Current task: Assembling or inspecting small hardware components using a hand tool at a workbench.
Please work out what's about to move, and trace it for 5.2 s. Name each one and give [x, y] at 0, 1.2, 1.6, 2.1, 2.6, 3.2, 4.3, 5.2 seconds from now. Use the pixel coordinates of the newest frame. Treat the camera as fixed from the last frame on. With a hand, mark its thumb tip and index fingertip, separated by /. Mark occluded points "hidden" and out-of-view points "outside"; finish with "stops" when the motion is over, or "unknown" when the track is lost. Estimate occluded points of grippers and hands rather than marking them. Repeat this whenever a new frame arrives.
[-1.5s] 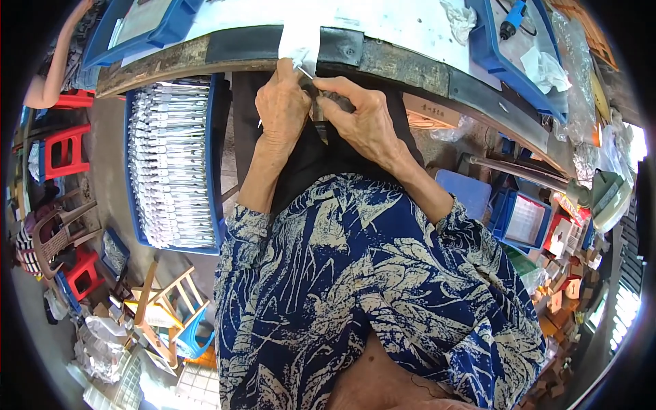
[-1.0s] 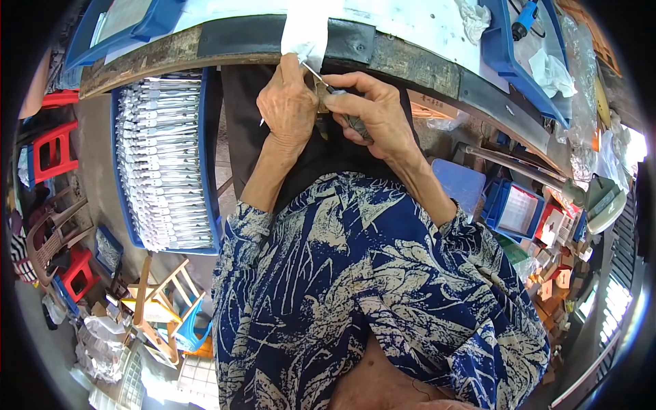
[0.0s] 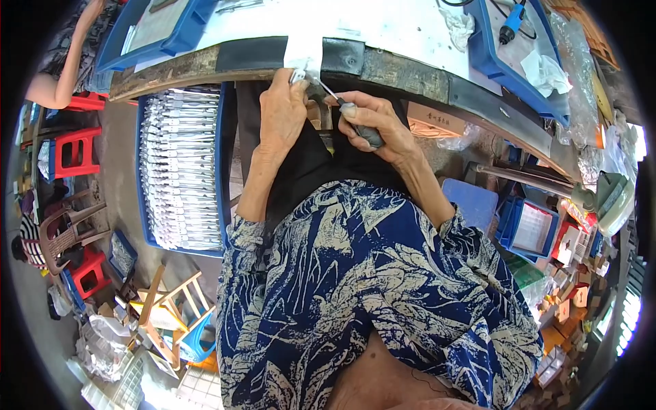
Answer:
gray-handled screwdriver: [351, 113] [315, 129] [320, 126] [324, 128] [325, 127] [326, 129] [312, 146] [311, 153]
silver drawing compass with white head: [293, 84] [296, 138] [301, 136] [301, 143] [300, 143] [301, 142] [269, 140] [275, 144]
left hand: [301, 81]/[300, 75] [291, 120]/[292, 114] [306, 146]/[307, 144] [304, 151]/[306, 154] [304, 151]/[304, 154] [304, 150]/[305, 151] [273, 140]/[278, 135] [278, 142]/[275, 138]
right hand: [349, 109]/[331, 105] [308, 149]/[312, 136] [312, 147]/[315, 134] [312, 152]/[316, 139] [313, 153]/[317, 140] [314, 151]/[320, 141] [309, 163]/[304, 144] [317, 163]/[304, 145]

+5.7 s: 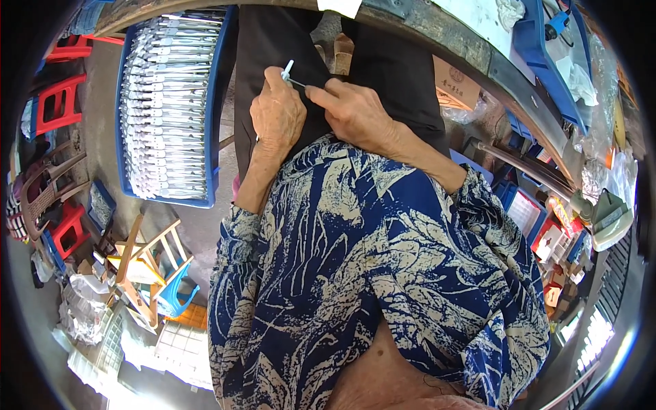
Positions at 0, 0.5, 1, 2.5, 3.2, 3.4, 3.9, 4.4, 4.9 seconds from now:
gray-handled screwdriver: [313, 92] [320, 94] [327, 82] [330, 89] [327, 90] [326, 94] [319, 94] [320, 97] [337, 99]
silver drawing compass with white head: [281, 84] [280, 83] [291, 75] [285, 78] [285, 79] [285, 80] [286, 86] [287, 87] [291, 82]
right hand: [330, 108]/[309, 91] [321, 110]/[310, 89] [328, 99]/[317, 82] [330, 105]/[324, 85] [327, 104]/[320, 85] [328, 103]/[317, 85] [332, 113]/[314, 88] [317, 108]/[308, 88] [325, 91]/[316, 86]

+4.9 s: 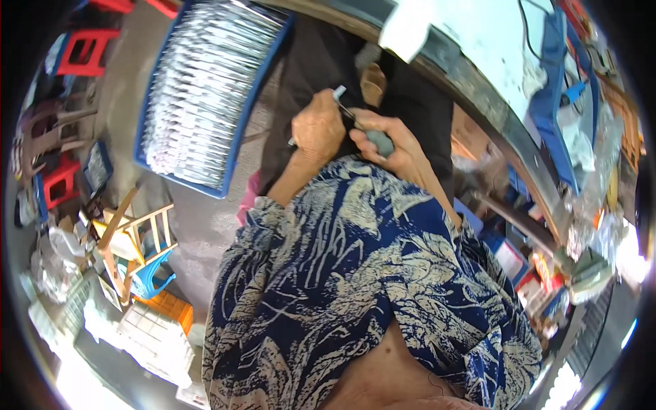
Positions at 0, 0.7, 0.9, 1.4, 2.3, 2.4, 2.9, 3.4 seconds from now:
silver drawing compass with white head: [328, 104] [256, 90] [212, 131] [199, 152] hidden hidden hidden hidden
left hand: [331, 105]/[330, 103] [262, 92]/[259, 88] [207, 114]/[203, 109] [187, 136]/[180, 137] [95, 150]/[61, 121] unknown
right hand: [360, 121]/[350, 113] [371, 129]/[361, 119] [369, 125]/[360, 117] [371, 126]/[363, 117] [370, 128]/[364, 119] [369, 129]/[362, 121] [364, 132]/[359, 120] [362, 129]/[357, 118]

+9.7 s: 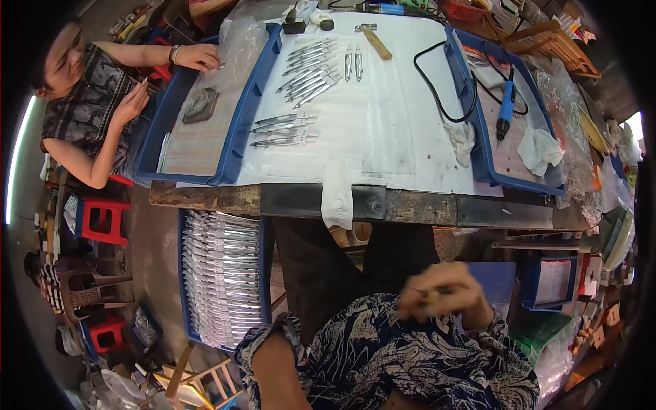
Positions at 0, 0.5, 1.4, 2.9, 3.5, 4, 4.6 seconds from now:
gray-handled screwdriver: [430, 298] [370, 271] [368, 272] [377, 259] [371, 247] [367, 247] [369, 235]
silver drawing compass with white head: [282, 119] [282, 119] [299, 115] [302, 204] [329, 230] [330, 229] [340, 224]
left hand: outside [319, 194]/[321, 180] [301, 123]/[302, 112] [310, 197]/[314, 188] [337, 226]/[339, 218] [337, 227]/[335, 217] [345, 223]/[344, 222]
right hand: [433, 316]/[413, 306] [369, 281]/[361, 273] [365, 282]/[359, 275] [381, 272]/[370, 255] [372, 258]/[364, 234] [371, 259]/[363, 235] [383, 249]/[370, 230]

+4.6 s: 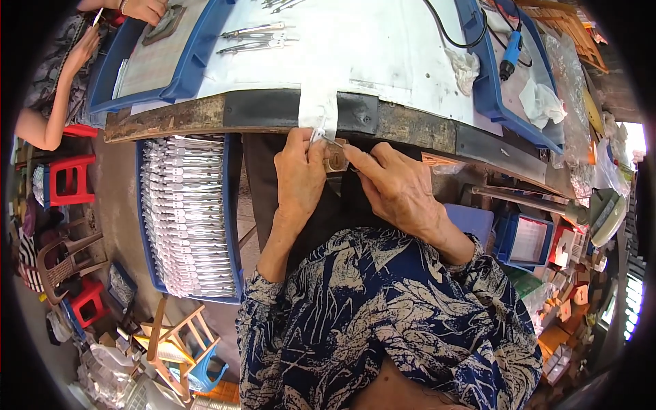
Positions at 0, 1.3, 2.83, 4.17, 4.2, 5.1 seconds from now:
gray-handled screwdriver: [351, 154] [355, 157] [356, 163] stops
left hand: [320, 141]/[318, 141] [318, 136]/[312, 135] [316, 137]/[310, 134] [326, 137]/[317, 128] stops
right hand: [367, 172]/[352, 147] [358, 165]/[347, 155] [353, 163]/[341, 150] stops

